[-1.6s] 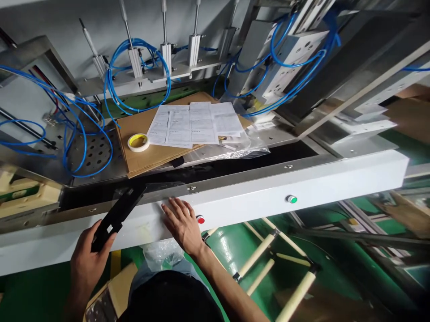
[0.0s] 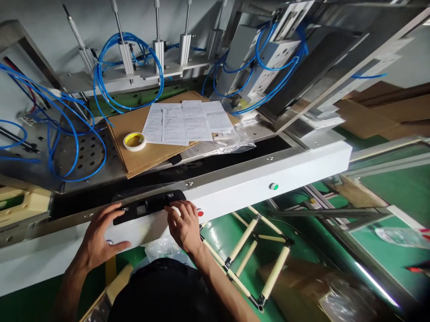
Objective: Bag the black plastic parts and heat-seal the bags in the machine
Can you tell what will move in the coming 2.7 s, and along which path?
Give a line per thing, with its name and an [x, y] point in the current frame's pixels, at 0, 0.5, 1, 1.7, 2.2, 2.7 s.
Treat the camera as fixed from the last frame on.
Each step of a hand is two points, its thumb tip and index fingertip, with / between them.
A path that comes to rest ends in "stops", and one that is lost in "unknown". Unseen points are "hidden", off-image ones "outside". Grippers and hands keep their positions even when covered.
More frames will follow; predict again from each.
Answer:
black plastic part: [148, 206] [139, 208] [139, 205] [151, 205] [156, 214] [149, 205]
clear plastic bag: [148, 190] [141, 199] [141, 197] [151, 197] [155, 198] [151, 198]
left hand: [127, 230]/[124, 211] [117, 213]/[117, 213] [113, 210]/[108, 209] [146, 216]/[141, 197] [143, 224]/[141, 205] [137, 213]/[137, 206]
right hand: [171, 211]/[162, 203] [166, 202]/[160, 201] [166, 195]/[158, 189] [167, 195]/[158, 191] [155, 217]/[144, 208] [153, 208]/[150, 201]

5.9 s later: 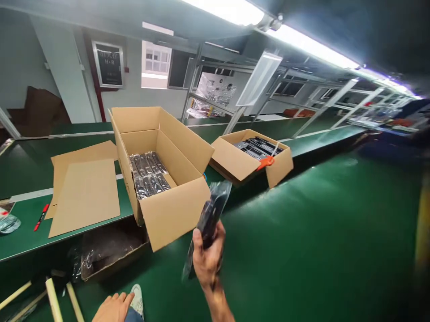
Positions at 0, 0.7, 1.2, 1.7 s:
black plastic part: [209, 224] [178, 183] [175, 185] [174, 184]
clear plastic bag: [209, 224] [178, 183] [175, 185] [174, 184]
right hand: [197, 228]/[209, 218] [167, 176]/[171, 174] [168, 184]/[173, 182] [164, 181]/[169, 180]

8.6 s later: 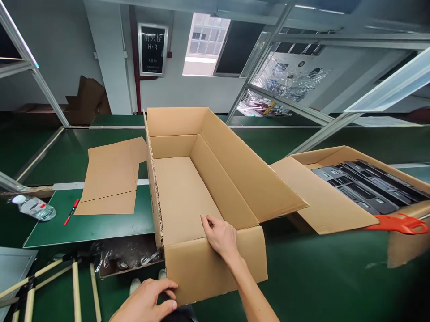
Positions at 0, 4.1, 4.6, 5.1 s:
left hand: [172, 303]/[179, 287] outside unknown
right hand: [202, 214]/[203, 227] outside unknown

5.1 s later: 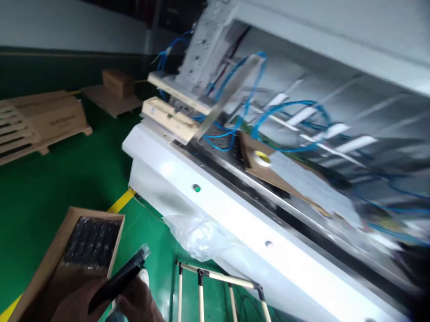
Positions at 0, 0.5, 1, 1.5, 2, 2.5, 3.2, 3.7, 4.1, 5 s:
black plastic part: [98, 286] [196, 278] [251, 236] [251, 245] [229, 229] [242, 220] [240, 189] [220, 179] [180, 124] [176, 113]
clear plastic bag: [101, 289] [198, 273] [243, 230] [243, 209] [242, 203] [250, 203] stops
right hand: [118, 299]/[115, 285] [223, 296]/[214, 308] [279, 244]/[252, 244] [280, 250]/[253, 241] [246, 230]/[236, 224] [267, 228]/[245, 219] [246, 216]/[240, 210] [218, 190]/[224, 172] [185, 136]/[191, 124] [177, 117]/[181, 112]

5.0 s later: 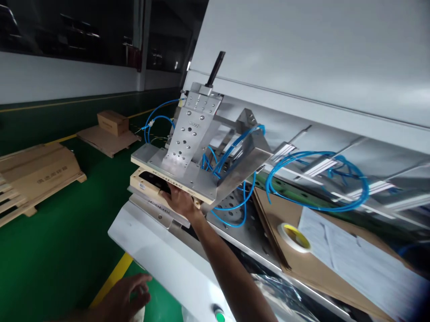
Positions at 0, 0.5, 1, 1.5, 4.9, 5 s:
right hand: [161, 190]/[165, 179] [170, 209]/[175, 194] outside outside unknown

